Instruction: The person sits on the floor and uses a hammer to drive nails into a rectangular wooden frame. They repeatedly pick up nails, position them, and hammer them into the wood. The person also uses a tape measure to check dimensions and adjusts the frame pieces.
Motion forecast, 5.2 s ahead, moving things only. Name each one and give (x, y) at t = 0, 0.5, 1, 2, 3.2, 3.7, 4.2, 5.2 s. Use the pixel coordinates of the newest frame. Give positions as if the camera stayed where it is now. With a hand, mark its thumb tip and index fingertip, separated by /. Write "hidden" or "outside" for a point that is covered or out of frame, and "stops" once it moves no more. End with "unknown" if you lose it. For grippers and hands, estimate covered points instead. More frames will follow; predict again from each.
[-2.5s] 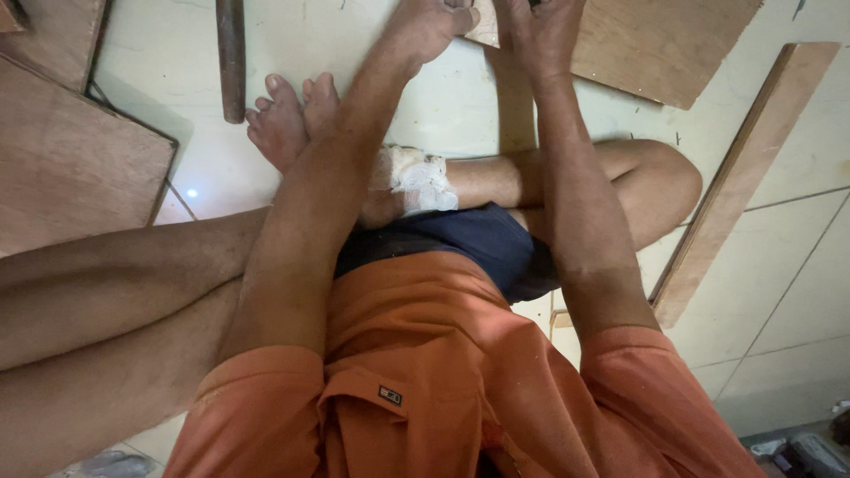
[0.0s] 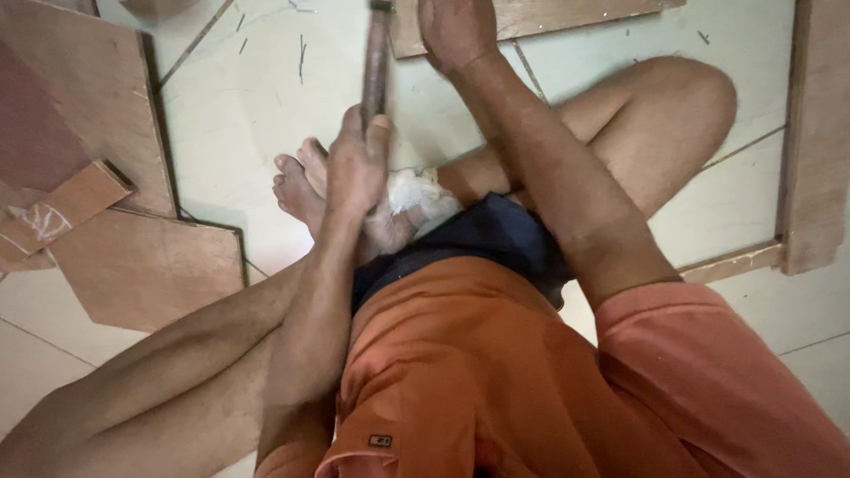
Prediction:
cross-peen hammer with wooden handle: (376, 82) (379, 76) (353, 75) (356, 108) stops
left hand: (380, 112)/(372, 99) (383, 119)/(380, 109) (368, 121)/(366, 117) (289, 8)/(292, 2) (402, 103)/(405, 102) (420, 125)/(422, 129) (407, 108)/(406, 111) (396, 81)/(383, 69)

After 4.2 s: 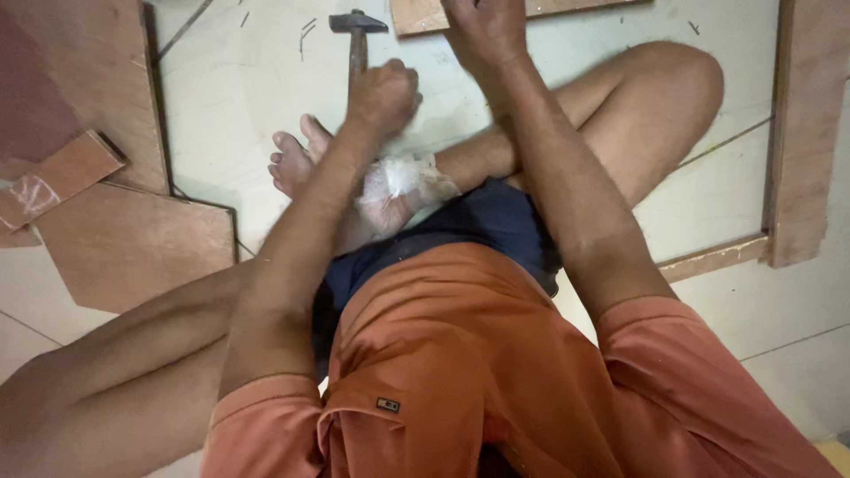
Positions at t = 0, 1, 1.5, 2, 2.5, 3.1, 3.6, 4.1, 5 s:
cross-peen hammer with wooden handle: (357, 73) (357, 73) (357, 73) (357, 73) (357, 73) (359, 82) outside outside outside
small metal nail: hidden (401, 54) outside outside outside outside outside hidden hidden
left hand: (409, 88)/(409, 91) (400, 59)/(388, 46) (357, 35)/(346, 25) outside outside (373, 110)/(354, 74) (367, 32)/(370, 43) (374, 18)/outside (369, 14)/outside
right hand: outside (404, 62)/(398, 45) outside outside outside outside outside outside unknown

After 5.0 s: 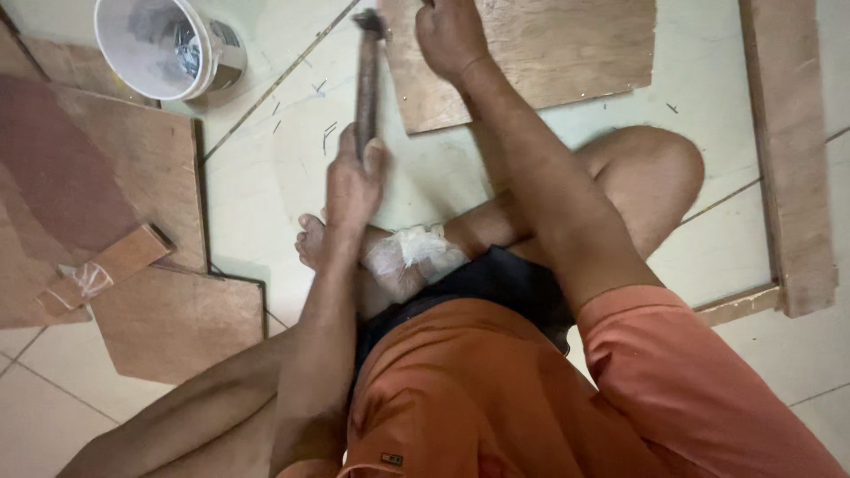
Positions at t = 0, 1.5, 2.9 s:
cross-peen hammer with wooden handle: (365, 96) (341, 99) (375, 142)
left hand: (379, 136)/(352, 114) (363, 149)/(337, 123) (326, 83)/(327, 85)

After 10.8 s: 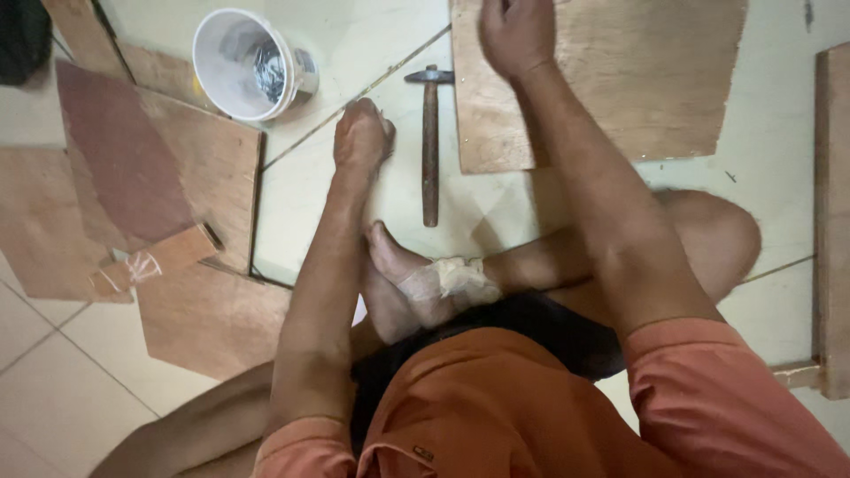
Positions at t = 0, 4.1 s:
left hand: (382, 111)/(376, 111) (436, 163)/(415, 125)

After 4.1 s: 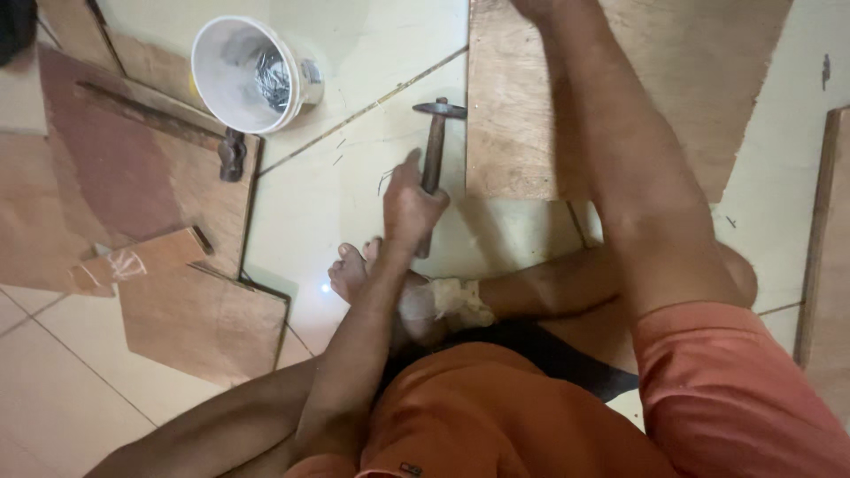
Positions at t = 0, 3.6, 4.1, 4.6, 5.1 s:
cross-peen hammer with wooden handle: (432, 170) (450, 38) (422, 24) (396, 90) (408, 112)
left hand: (438, 191)/(419, 150) (442, 89)/(429, 55) (432, 68)/(407, 22) (414, 132)/(410, 133) (448, 163)/(436, 142)

